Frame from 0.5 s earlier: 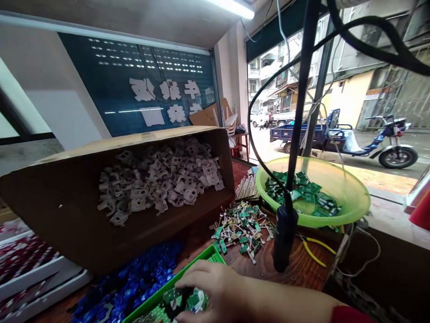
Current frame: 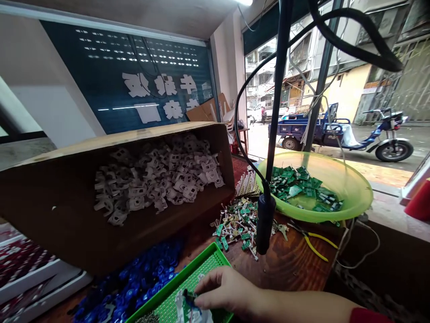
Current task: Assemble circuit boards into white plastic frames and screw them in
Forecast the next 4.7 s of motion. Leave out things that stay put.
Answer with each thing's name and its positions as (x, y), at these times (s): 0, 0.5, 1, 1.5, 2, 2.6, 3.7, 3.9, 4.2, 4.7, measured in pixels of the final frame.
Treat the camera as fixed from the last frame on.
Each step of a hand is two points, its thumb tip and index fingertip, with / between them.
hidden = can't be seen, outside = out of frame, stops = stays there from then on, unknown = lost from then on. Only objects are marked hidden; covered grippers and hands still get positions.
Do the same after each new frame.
small green circuit board with wires: (190, 298) outside (188, 298) outside outside outside outside outside outside outside
white plastic frame with green board: hidden (183, 319) outside outside outside outside outside outside outside outside
dark electric screwdriver: (265, 221) (265, 221) (265, 221) (265, 221) (265, 221) (265, 221) (265, 221) (263, 234) (234, 257) (194, 270)
right hand: (194, 312)/(194, 295) outside/(187, 317) (202, 309)/(188, 287) outside outside outside unknown

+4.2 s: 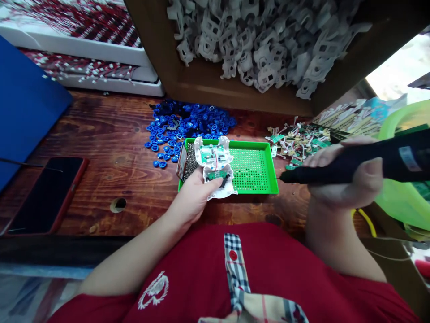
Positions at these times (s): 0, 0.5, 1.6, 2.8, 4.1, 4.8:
dark electric screwdriver: (366, 162) (299, 135) hidden (294, 135) (279, 145) (278, 146)
right hand: (359, 160)/(345, 147) (270, 146)/(264, 138) unknown

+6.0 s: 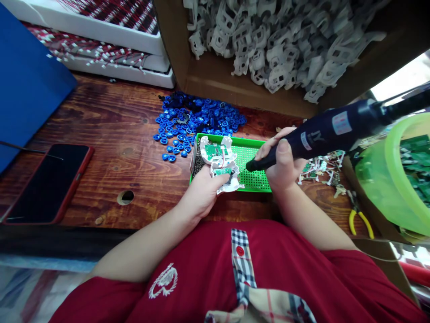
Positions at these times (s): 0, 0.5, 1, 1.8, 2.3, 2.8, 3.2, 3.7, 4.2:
small green circuit board with wires: (224, 171) (228, 176) (228, 177) (226, 175) (226, 175) (226, 174) (227, 176) stops
white plastic frame with green board: (221, 162) (226, 166) (227, 166) (224, 164) (224, 165) (224, 165) (226, 165) (227, 169) (228, 170)
dark electric screwdriver: (319, 135) (347, 119) (334, 105) (340, 123) (318, 129) (318, 129) (348, 122) (310, 93) (312, 94)
left hand: (236, 175)/(233, 158) (241, 180)/(235, 161) (243, 184)/(235, 162) (238, 180)/(232, 160) (238, 181)/(231, 159) (238, 180)/(232, 161) (238, 182)/(235, 165) (238, 187)/(235, 165) (238, 188)/(235, 165)
right hand: (282, 143)/(279, 138) (377, 94)/(339, 97) (318, 98)/(296, 105) (301, 133)/(292, 127) (285, 137)/(281, 132) (282, 138)/(280, 134) (358, 106)/(329, 110) (303, 75)/(284, 87) (305, 78)/(286, 88)

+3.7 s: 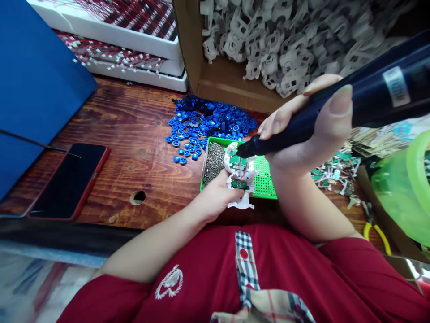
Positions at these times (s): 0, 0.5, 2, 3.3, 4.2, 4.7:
dark electric screwdriver: (343, 106) (347, 107) (366, 128) (345, 140) (348, 154) (350, 155)
left hand: (251, 194)/(247, 171) (250, 194)/(246, 170) (249, 198)/(246, 170) (248, 191)/(242, 160) (251, 192)/(244, 164) (249, 193)/(243, 164)
right hand: (338, 88)/(312, 97) (341, 92)/(315, 99) (350, 117)/(318, 117) (302, 147)/(301, 142) (349, 151)/(316, 144) (327, 159)/(307, 150)

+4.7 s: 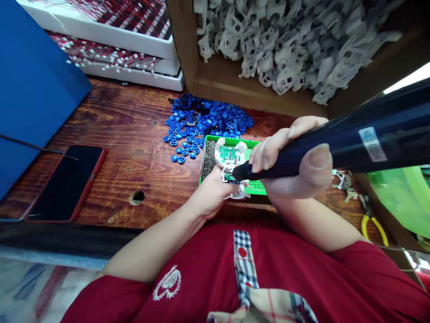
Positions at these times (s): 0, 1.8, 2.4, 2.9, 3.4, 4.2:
small green circuit board with wires: (231, 178) (239, 183) (237, 184) (243, 184) (258, 196) hidden
white plastic frame with green board: (232, 167) (241, 172) (241, 173) (245, 176) (261, 184) (273, 191)
dark electric screwdriver: (339, 144) (345, 178) (340, 191) (398, 190) outside outside
left hand: (247, 189)/(240, 161) (252, 196)/(247, 164) (251, 198)/(248, 167) (249, 194)/(255, 179) (271, 212)/(262, 184) (269, 215)/(272, 190)

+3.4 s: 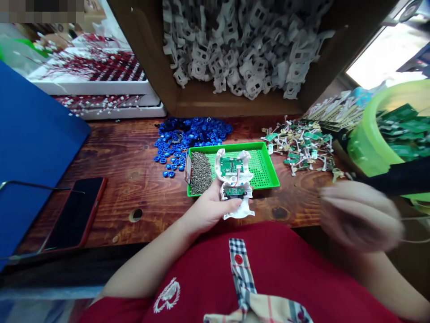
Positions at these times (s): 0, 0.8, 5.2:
white plastic frame with green board: (234, 180) (246, 185) hidden
left hand: (244, 203)/(238, 181) (247, 206)/(247, 184) (253, 155)/(252, 153)
right hand: (301, 198)/(305, 195) (257, 200)/(250, 196) unknown

